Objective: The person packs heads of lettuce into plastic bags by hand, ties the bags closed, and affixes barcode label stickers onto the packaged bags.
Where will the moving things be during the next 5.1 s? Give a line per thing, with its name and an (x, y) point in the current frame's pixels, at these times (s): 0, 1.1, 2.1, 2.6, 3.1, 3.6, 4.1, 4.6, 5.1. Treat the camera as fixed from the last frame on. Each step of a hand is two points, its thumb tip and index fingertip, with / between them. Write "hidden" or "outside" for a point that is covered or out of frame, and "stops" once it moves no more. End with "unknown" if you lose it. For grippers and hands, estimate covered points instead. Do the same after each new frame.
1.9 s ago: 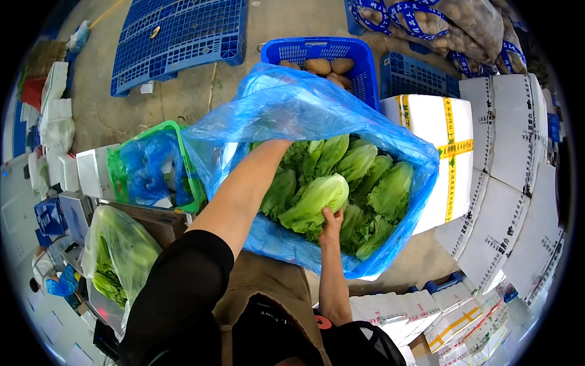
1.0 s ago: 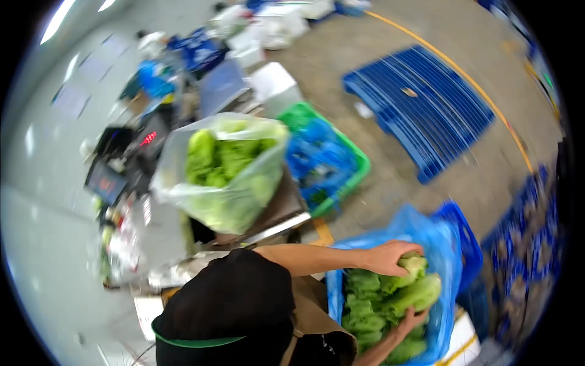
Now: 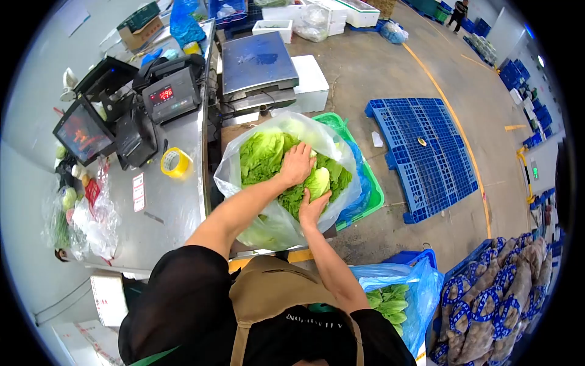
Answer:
translucent white plastic bag: (285, 183) (291, 179) (304, 194) (304, 194) (305, 192) (295, 188) (282, 169) (285, 164) (290, 159)
large green lettuce head: hidden hidden hidden (386, 324) (393, 323) (390, 245) (296, 161) (296, 155) (297, 145)
left hand: (315, 161)/(308, 146) (332, 188)/(330, 171) (400, 305)/(399, 303) (396, 261)/(400, 256) (328, 167)/(340, 153) (349, 121)/(349, 115) (328, 107)/(336, 106) (313, 108)/(315, 84) (283, 127)/(274, 113)
right hand: (304, 189)/(329, 188) (344, 125)/(349, 120) (399, 304)/(404, 320) (400, 298)/(402, 311) (406, 328)/(409, 334) (424, 232)/(413, 213) (288, 121)/(308, 107) (260, 137)/(277, 115) (299, 145)/(312, 133)

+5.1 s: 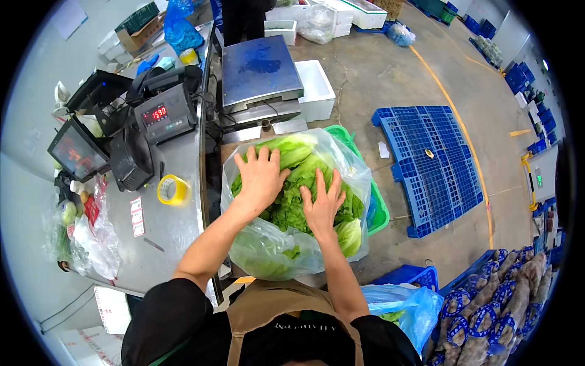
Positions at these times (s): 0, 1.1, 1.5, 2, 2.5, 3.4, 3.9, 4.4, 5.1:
translucent white plastic bag: (294, 203) (274, 216) (288, 214) (270, 237) (292, 226) (300, 226) (301, 224) (301, 224) (293, 231)
pale green lettuce head: hidden hidden (277, 203) (277, 203) (293, 198) (309, 193) (308, 193) (300, 185) (265, 245)
left hand: (286, 170)/(277, 153) (310, 200)/(309, 180) (281, 286)/(274, 272) (171, 272)/(171, 294) (351, 223)/(339, 208) (321, 216)/(297, 181) (317, 200)/(299, 179) (317, 235)/(265, 200) (219, 294)/(215, 279)
right hand: (305, 188)/(319, 172) (312, 135)/(313, 141) (345, 147)/(345, 155) (346, 128)/(346, 133) (371, 197)/(375, 202) (377, 181)/(368, 181) (369, 227)/(385, 196) (315, 174)/(312, 155) (248, 261)/(223, 255)

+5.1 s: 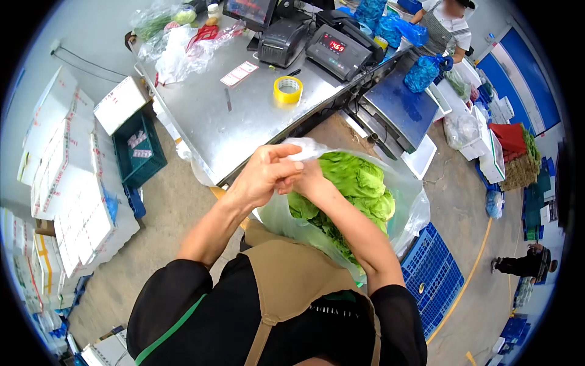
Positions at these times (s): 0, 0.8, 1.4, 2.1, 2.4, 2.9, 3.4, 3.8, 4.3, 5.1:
translucent white plastic bag: (343, 203) (349, 201) (335, 214) (337, 221) (335, 229) (336, 228) (339, 224) (343, 223) (338, 229) (335, 238)
pale green lettuce head: (309, 190) (334, 171) hidden hidden hidden hidden hidden hidden hidden hidden
green lettuce head: hidden hidden outside (248, 356) (252, 360) outside (292, 204) (294, 202) hidden hidden
left hand: (301, 162)/(306, 153) (303, 155)/(313, 145) (328, 135)/(327, 135) (325, 175)/(334, 174) (315, 194)/(327, 190) (290, 210)/(301, 205) (267, 200)/(292, 191) (292, 186)/(313, 176) (295, 184)/(281, 186) (308, 223)/(306, 216)
right hand: (291, 183)/(282, 160) (336, 180)/(345, 161) outside (279, 362)/(271, 365) outside outside (259, 205)/(258, 184) (271, 204)/(268, 190) (353, 330)/(362, 329) (242, 365)/outside

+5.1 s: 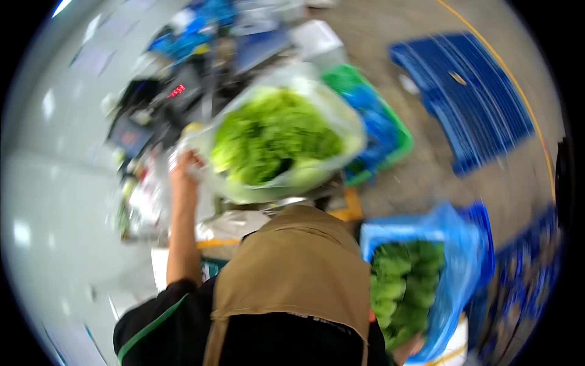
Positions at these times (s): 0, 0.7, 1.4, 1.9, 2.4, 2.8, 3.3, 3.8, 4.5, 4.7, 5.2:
large green lettuce head: hidden hidden hidden (315, 139) (315, 139) (316, 137) (328, 80) (362, 100) (377, 108) (393, 121) (401, 185)
left hand: (185, 152)/(194, 152) (172, 155)/(188, 162) (168, 162)/(187, 164) (153, 154)/(179, 138) (153, 150)/(177, 134) (149, 154)/(174, 139) (159, 148)/(181, 138) (167, 157)/(199, 150) (149, 177)/(161, 175) (243, 126)/(241, 120) (303, 121)/(295, 110)
right hand: (420, 318)/(419, 325) (424, 296)/(425, 302) (366, 198)/(375, 172) (267, 100)/(273, 86) (250, 99)/(262, 90) (289, 143)/(275, 110) (299, 71)/(304, 58) (339, 73)/(337, 67) (353, 90)/(350, 76) (372, 102)/(370, 86) (403, 167)/(403, 146)

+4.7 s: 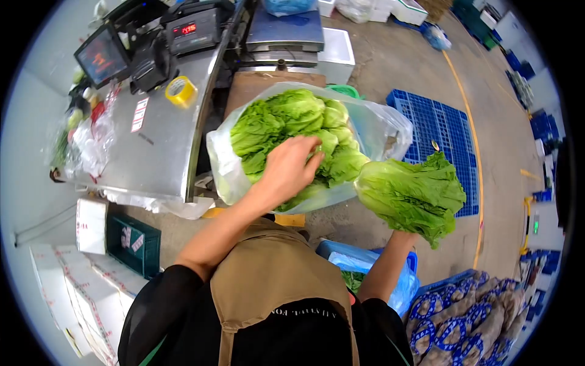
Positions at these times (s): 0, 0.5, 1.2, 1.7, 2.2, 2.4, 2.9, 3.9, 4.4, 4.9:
translucent white plastic bag: (302, 146) (302, 146) (302, 146) (302, 146) (302, 146) (302, 146) (302, 146) (302, 146) (295, 143) (283, 124)
large green lettuce head: (411, 195) (390, 238) (389, 233) (335, 172) (330, 176) (328, 177) (328, 177) (328, 177) (328, 177) hidden
pale green lettuce head: (338, 165) (338, 165) (329, 156) (303, 93) (340, 159) (386, 247) hidden hidden hidden hidden
left hand: (320, 156)/(316, 144) (334, 150)/(332, 135) (356, 179)/(356, 154) (313, 91)/(287, 60) (350, 152)/(334, 114) (395, 256)/(402, 212) (350, 277)/(360, 258) (221, 179)/(226, 174) (223, 119)/(243, 119) (282, 85)/(301, 92)
right hand: (424, 192)/(420, 169) (410, 237)/(410, 216) (404, 233)/(404, 210) (344, 186)/(365, 143) (345, 199)/(364, 172) (401, 245)/(398, 227) (361, 286)/(363, 282) (396, 169)/(409, 161) (382, 117)/(379, 126) (324, 82)/(340, 92)

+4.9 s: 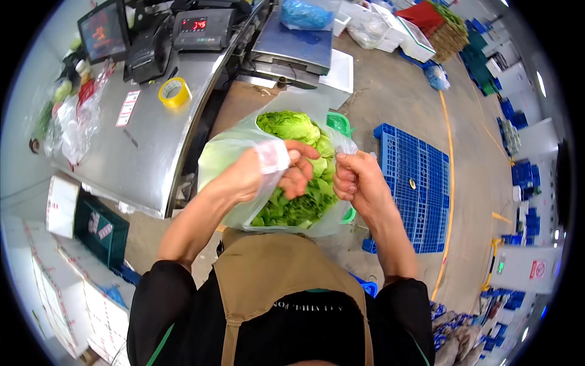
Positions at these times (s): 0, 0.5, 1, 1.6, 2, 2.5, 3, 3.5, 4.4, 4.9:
translucent white plastic bag: (279, 167) (283, 168) (283, 168) (265, 166) (250, 155) (261, 160) (260, 153) (254, 146) (281, 157) (271, 155)
left hand: (297, 153)/(312, 159) (305, 222)/(311, 218) (315, 226)/(329, 213) (350, 223)/(346, 216) (323, 212)/(321, 206) (256, 167)/(256, 170) (257, 157)/(255, 159) (252, 156)/(265, 155) (275, 165)/(277, 163) (265, 155)/(263, 152)
right hand: (338, 155)/(350, 168) (384, 156)/(387, 168) (356, 189)/(331, 184) (349, 158)/(302, 130) (295, 150)/(241, 151) (302, 175)/(295, 180) (302, 167)/(304, 174) (300, 140)/(281, 140) (281, 168)/(276, 157) (276, 168)/(276, 169)

